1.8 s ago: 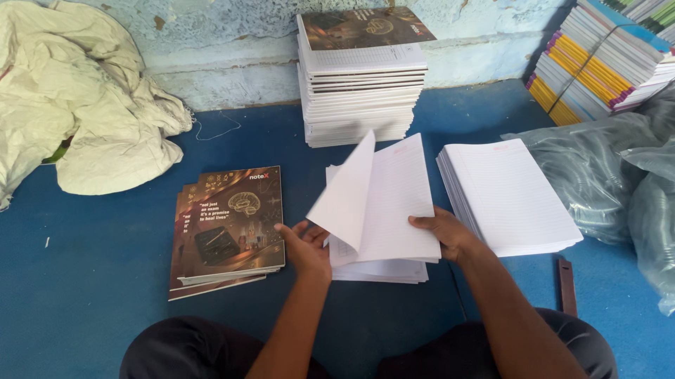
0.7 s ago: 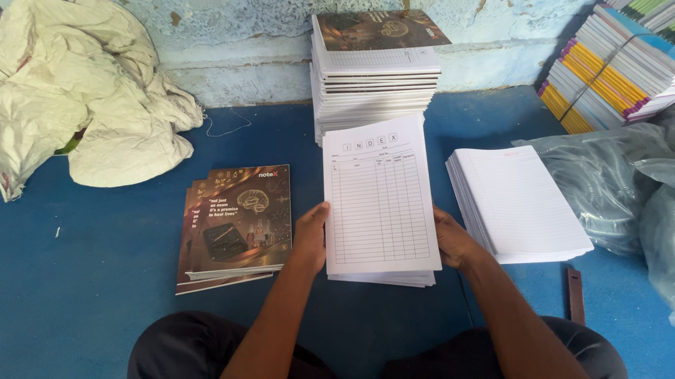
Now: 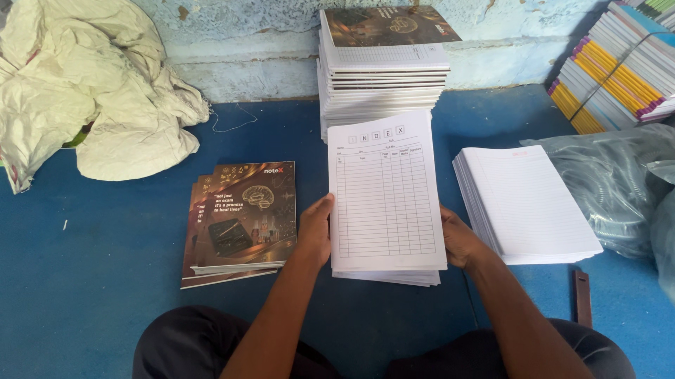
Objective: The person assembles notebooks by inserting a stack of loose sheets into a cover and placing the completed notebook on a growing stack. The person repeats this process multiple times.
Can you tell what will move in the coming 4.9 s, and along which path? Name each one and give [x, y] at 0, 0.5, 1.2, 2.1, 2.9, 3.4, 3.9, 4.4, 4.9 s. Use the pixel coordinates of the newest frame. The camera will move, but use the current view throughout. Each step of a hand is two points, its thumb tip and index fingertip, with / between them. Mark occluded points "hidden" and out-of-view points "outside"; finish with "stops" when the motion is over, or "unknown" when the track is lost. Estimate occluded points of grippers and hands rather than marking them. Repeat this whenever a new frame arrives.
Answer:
white sheet bundle with index page: [386, 194] [384, 194] [380, 197] [386, 188] [375, 192] [374, 203] [383, 209] stops
left hand: [329, 197]/[341, 196] [335, 196]/[344, 197] [343, 200]/[346, 202] [364, 191]/[368, 193] [340, 191]/[348, 187] [330, 203]/[334, 211] [271, 272]/[265, 239] [271, 278]/[271, 250] [284, 270]/[278, 247]
right hand: [413, 216]/[409, 201] [413, 217]/[406, 207] [408, 217]/[397, 215] [398, 213]/[392, 215] [402, 217]/[398, 204] [403, 220]/[400, 207] [408, 221]/[405, 209] [403, 227]/[402, 214] [403, 225]/[401, 212]

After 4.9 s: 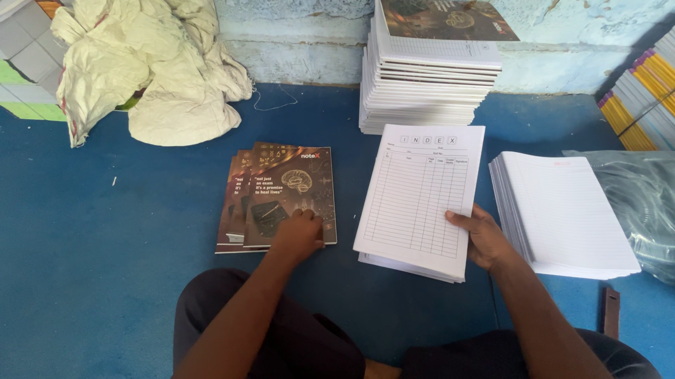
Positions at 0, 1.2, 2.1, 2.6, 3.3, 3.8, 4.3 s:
white sheet bundle with index page: [422, 197] [421, 200] [426, 188] [418, 189] [416, 192] [402, 198] [364, 199]
left hand: [322, 246]/[318, 223] [321, 208]/[314, 216] [332, 216]/[326, 217] stops
right hand: [447, 213]/[444, 201] [445, 215]/[445, 203] [440, 206]/[443, 194] [433, 206]/[434, 195] [431, 209]/[434, 200] [418, 212]/[419, 201] [371, 215]/[374, 204]

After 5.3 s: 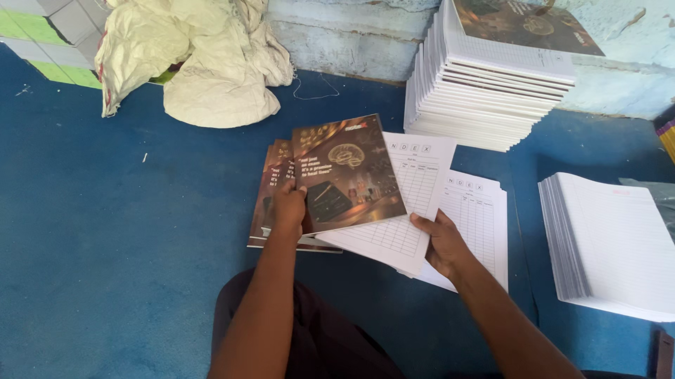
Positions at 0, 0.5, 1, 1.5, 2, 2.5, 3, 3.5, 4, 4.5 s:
white sheet bundle with index page: [390, 200] [409, 208] [408, 209] [405, 209] [412, 210] [413, 211] [404, 211] [403, 209] [406, 220] [426, 195]
brown printed notebook cover: [348, 174] [382, 191] [401, 205] [408, 207] [414, 205] [417, 207] [409, 206] [407, 206] [410, 214] [431, 189]
left hand: [306, 187]/[306, 182] [330, 187]/[337, 178] [342, 198]/[346, 185] [350, 199]/[359, 185] [358, 201]/[365, 186] [366, 205]/[368, 192] [361, 205]/[363, 195] [361, 204]/[362, 194] [364, 208]/[364, 196] [347, 185]/[358, 192]
right hand: [413, 217]/[411, 204] [438, 227]/[435, 215] [437, 239]/[434, 215] [437, 239]/[435, 216] [439, 232]/[431, 226] [440, 236]/[435, 229] [440, 227]/[432, 221] [457, 212]/[448, 215] [453, 225]/[446, 217] [482, 202]/[472, 190]

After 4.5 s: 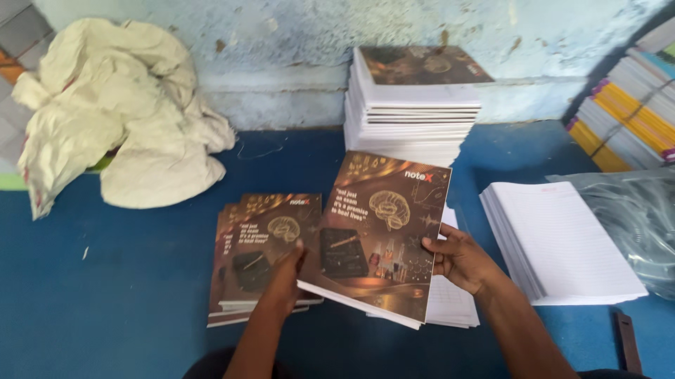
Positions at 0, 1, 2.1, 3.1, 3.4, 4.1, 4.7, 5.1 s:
white sheet bundle with index page: [376, 240] [436, 51] [423, 71] stops
brown printed notebook cover: [379, 234] [441, 45] [431, 68] [430, 60] stops
left hand: [300, 245]/[313, 249] [316, 250]/[322, 259] [326, 255]/[332, 266] [338, 260]/[311, 235] [337, 257]/[298, 225] [345, 265]/[320, 224] [339, 273]/[325, 238] [339, 273]/[327, 241]
right hand: [426, 239]/[417, 226] [460, 69]/[455, 65] [433, 89]/[432, 90] [464, 81]/[457, 98] [461, 127]/[487, 118] [491, 247]/[506, 225] [534, 246]/[560, 233] [527, 256]/[540, 240]

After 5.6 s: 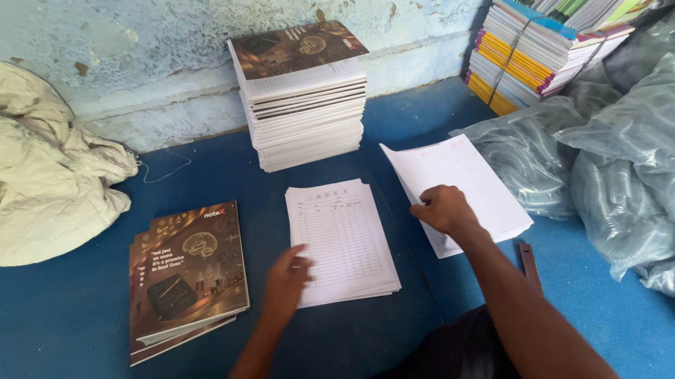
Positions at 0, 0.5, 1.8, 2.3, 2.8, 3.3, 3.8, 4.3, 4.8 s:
bundle of white ruled sheets: [460, 188] [454, 193] [388, 192] [396, 186] [396, 187] [396, 185] [397, 181] [372, 203] [354, 220]
folded white index sheet: [341, 240] [341, 240] [341, 240] [341, 240] [341, 240] [338, 241] [333, 242] [292, 231] [314, 232]
left hand: [308, 261]/[306, 246] [381, 216]/[396, 226] [349, 232]/[355, 222] [356, 267]/[341, 250] [346, 299]/[344, 279] [332, 283]/[331, 279] [323, 271]/[317, 282] [276, 258]/[280, 253] [255, 260]/[286, 243]
right hand: [414, 211]/[426, 202] [396, 214]/[406, 202] [414, 201]/[418, 194] [421, 194]/[424, 183] [418, 195]/[424, 184] [422, 194]/[426, 184] [424, 192]/[427, 184] [394, 212]/[399, 200] [376, 227]/[382, 215]

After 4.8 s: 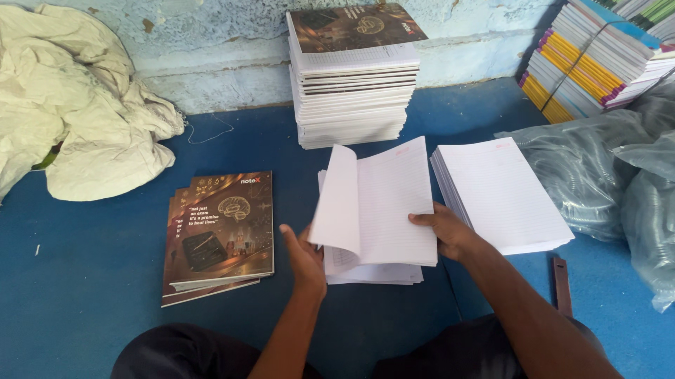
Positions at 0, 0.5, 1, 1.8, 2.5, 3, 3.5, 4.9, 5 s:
bundle of white ruled sheets: [388, 205] [379, 201] [373, 198] [369, 197] [371, 198] [367, 203] [366, 198] [373, 207] [374, 205]
folded white index sheet: [346, 211] [370, 216] [374, 210] [369, 202] [371, 200] [367, 206] [366, 198] [373, 207] [374, 205]
left hand: [287, 228]/[316, 218] [315, 217]/[319, 216] [318, 207]/[331, 206] [312, 199]/[326, 197] [320, 196]/[332, 198] [335, 208]/[338, 208] [344, 198]/[347, 193] [313, 204]/[327, 219] [305, 218]/[313, 225]
right hand: [408, 215]/[415, 205] [405, 215]/[403, 204] [404, 216]/[396, 202] [401, 213]/[393, 203] [403, 218]/[396, 204] [398, 220]/[388, 209] [430, 181]/[396, 202] [401, 214]/[398, 204] [401, 215]/[399, 203]

